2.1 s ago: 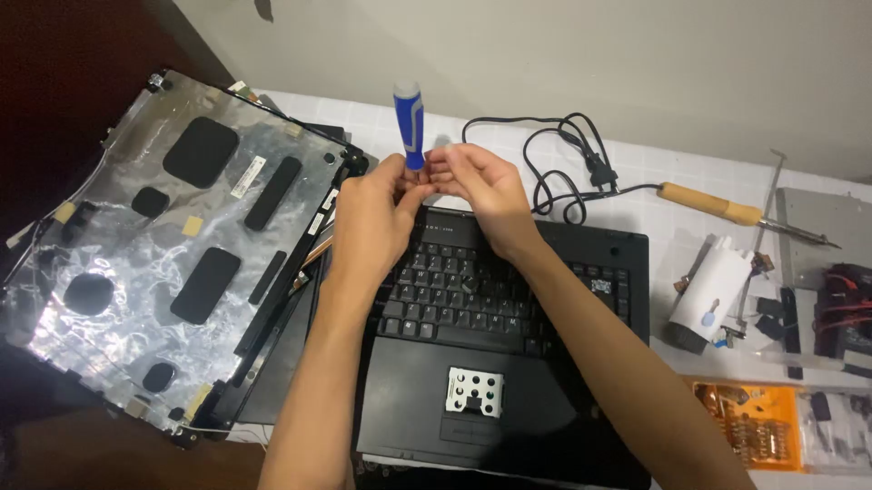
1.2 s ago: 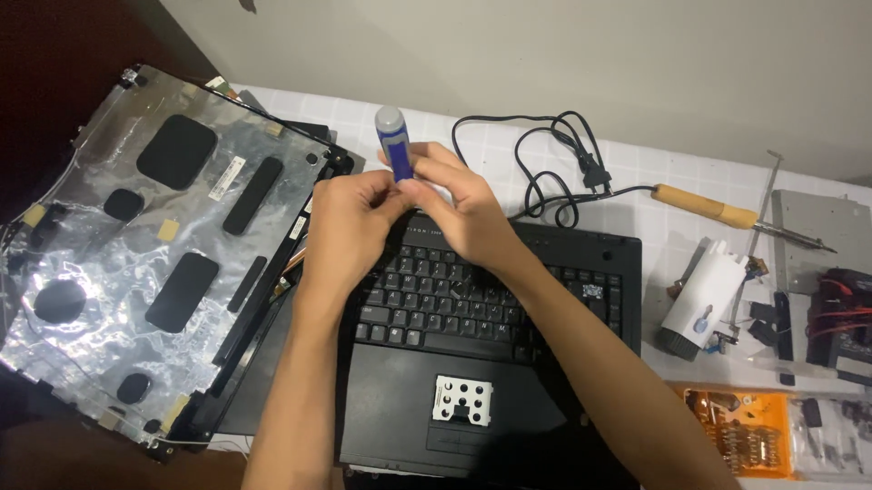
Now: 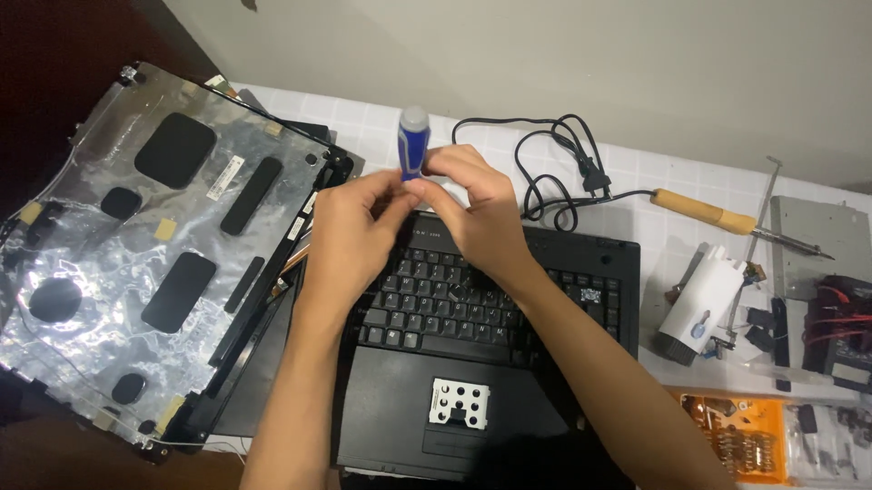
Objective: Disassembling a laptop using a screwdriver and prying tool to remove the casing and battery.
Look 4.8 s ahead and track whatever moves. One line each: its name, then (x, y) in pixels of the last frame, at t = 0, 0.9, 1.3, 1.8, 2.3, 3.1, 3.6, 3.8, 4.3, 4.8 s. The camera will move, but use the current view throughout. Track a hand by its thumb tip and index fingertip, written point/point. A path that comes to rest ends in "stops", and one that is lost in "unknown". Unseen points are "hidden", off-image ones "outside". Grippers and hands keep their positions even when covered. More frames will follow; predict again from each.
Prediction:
blue and grey screwdriver: (413, 151) (420, 158) (406, 161) (423, 159) (402, 156) (426, 152) (409, 151) (383, 141) (361, 139) (355, 133)
left hand: (417, 201)/(416, 202) (415, 204)/(405, 199) (410, 197)/(400, 201) (415, 195)/(397, 202) (417, 202)/(400, 204) (417, 202)/(410, 201) (419, 198)/(407, 198) (414, 194)/(396, 194) (411, 193)/(391, 187) (405, 186)/(386, 186)
right hand: (410, 182)/(409, 172) (398, 192)/(398, 164) (395, 199)/(407, 165) (396, 194)/(399, 167) (403, 186)/(401, 170) (401, 184)/(413, 159) (425, 168)/(415, 147) (422, 184)/(419, 184) (421, 218)/(416, 214) (417, 216)/(418, 217)

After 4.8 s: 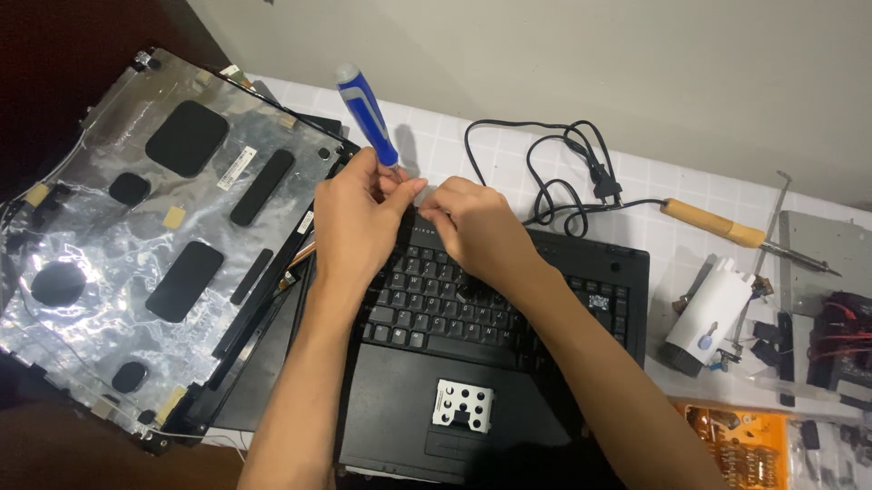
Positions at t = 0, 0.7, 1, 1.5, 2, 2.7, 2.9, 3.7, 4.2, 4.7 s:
blue and grey screwdriver: (373, 129) (377, 128) (378, 126) (398, 141) (468, 237) (424, 336) (421, 347) (354, 367) (301, 328) (282, 334)
left hand: (420, 184)/(401, 183) (420, 186)/(396, 187) (421, 183)/(398, 183) (447, 199)/(423, 193) (526, 293)/(503, 293) (494, 365)/(476, 366) (495, 368)/(485, 364) (406, 375)/(411, 370) (335, 355)/(343, 392) (314, 354)/(328, 392)
right hand: (429, 215)/(430, 217) (430, 211)/(430, 211) (439, 209)/(436, 207) (730, 357)/(722, 360) (749, 435)/(735, 435) (731, 448)/(714, 442) (737, 454)/(724, 446) (667, 425)/(661, 398) (632, 408)/(648, 362) (642, 403)/(645, 363)

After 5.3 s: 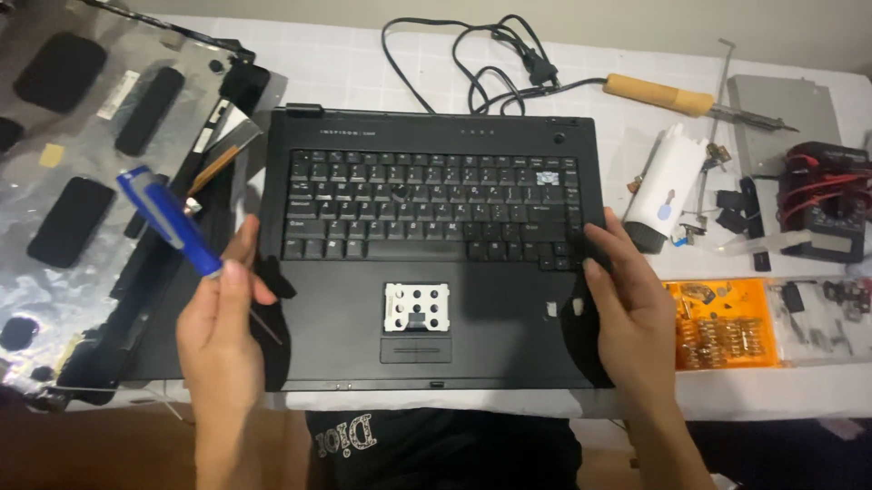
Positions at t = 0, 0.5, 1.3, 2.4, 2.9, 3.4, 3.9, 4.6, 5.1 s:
blue and grey screwdriver: (185, 241) (254, 235) (61, 294) (175, 283) (151, 273) (348, 157) (424, 177) (319, 203) (243, 222)
laptop top case with keyboard: (433, 248) (430, 243) (451, 223) (436, 247) (455, 237) (475, 177) (445, 132) outside (416, 61)
left hand: (231, 267)/(262, 308) (307, 281)/(345, 301) (150, 304)/(213, 291) (223, 317)/(260, 352) (211, 306)/(248, 348) (290, 198)/(287, 154) (448, 320)/(343, 254) (300, 157)/(262, 139) (412, 201)/(359, 219)
right hand: (592, 268)/(587, 232) (614, 261)/(613, 224) (622, 311)/(627, 261) (612, 309)/(629, 238) (634, 289)/(614, 242) (648, 239)/(638, 206) (651, 187)/(635, 132) (717, 117)/(620, 116) (628, 191)/(643, 227)

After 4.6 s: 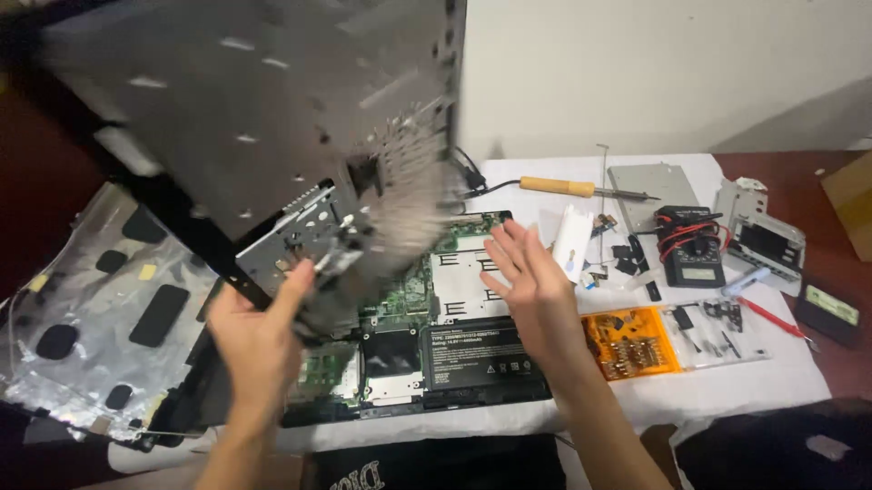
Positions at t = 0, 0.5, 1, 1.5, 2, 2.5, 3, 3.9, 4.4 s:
blue and grey screwdriver: (322, 295) (275, 311) (121, 335) (231, 276) (262, 272) (276, 273) (292, 270) (272, 281) (277, 274)
laptop top case with keyboard: (279, 136) (381, 198) (410, 268) (402, 301) (408, 297) (410, 299) (405, 294) (413, 311) (416, 310)
left hand: (310, 271)/(289, 262) (379, 289)/(349, 302) (195, 300)/(236, 290) (249, 298)/(262, 340) (272, 299)/(270, 339) (279, 302)/(288, 316) (292, 296)/(295, 295) (280, 311)/(281, 329) (281, 303)/(292, 296)
right hand: (536, 232)/(507, 225) (518, 271)/(531, 293) (546, 260)/(549, 279) (516, 263)/(502, 266) (518, 261)/(519, 241) (514, 272)/(529, 243) (509, 264)/(519, 238) (524, 261)/(530, 248) (514, 264)/(525, 239)

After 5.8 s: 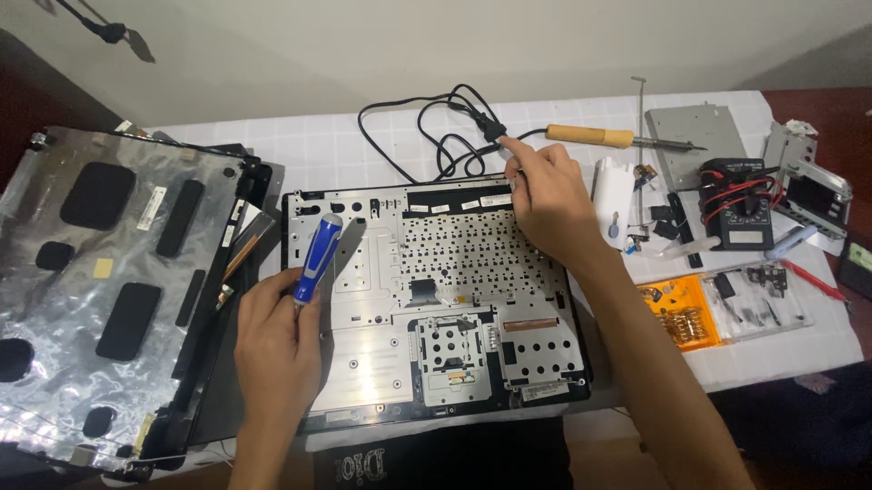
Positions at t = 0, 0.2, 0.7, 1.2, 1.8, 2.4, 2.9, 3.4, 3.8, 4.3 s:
blue and grey screwdriver: (316, 267) (317, 266) (320, 267) (321, 268) (319, 267) (320, 261) (520, 249) (618, 236) (583, 252) (532, 259)
left hand: (312, 299)/(314, 308) (312, 299)/(313, 308) (314, 299)/(319, 303) (316, 299)/(318, 310) (317, 297)/(320, 305) (322, 291)/(322, 290) (495, 284)/(484, 320) (481, 362)/(474, 315) (463, 353)/(468, 333) (464, 336)/(462, 337)
right hand: (527, 183)/(502, 143) (529, 183)/(502, 144) (528, 178)/(508, 136) (532, 179)/(518, 126) (540, 186)/(524, 128) (587, 205)/(587, 172) (510, 273)/(493, 254) (613, 244)/(597, 226) (557, 270)/(553, 240) (516, 285)/(510, 250)

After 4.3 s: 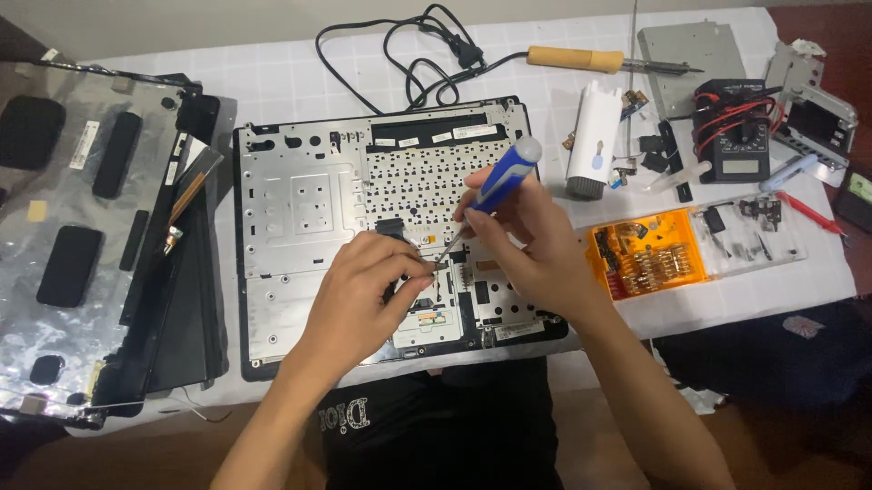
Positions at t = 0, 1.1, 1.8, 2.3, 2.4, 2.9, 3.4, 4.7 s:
blue and grey screwdriver: (493, 191) (477, 197) (437, 213) (448, 203) (442, 203) (436, 198) (430, 203) (414, 204)
left hand: (428, 281)/(426, 283) (430, 278)/(430, 280) (436, 258)/(431, 254) (440, 257)/(441, 254) (440, 256)/(432, 253) (439, 255)/(430, 249) (443, 257)/(427, 254) (435, 257)/(426, 254)
right hand: (476, 220)/(469, 181) (459, 228)/(453, 192) (436, 254)/(422, 234) (427, 251)/(425, 207) (429, 254)/(425, 211) (433, 251)/(430, 219) (438, 244)/(441, 224) (428, 233)/(429, 239)

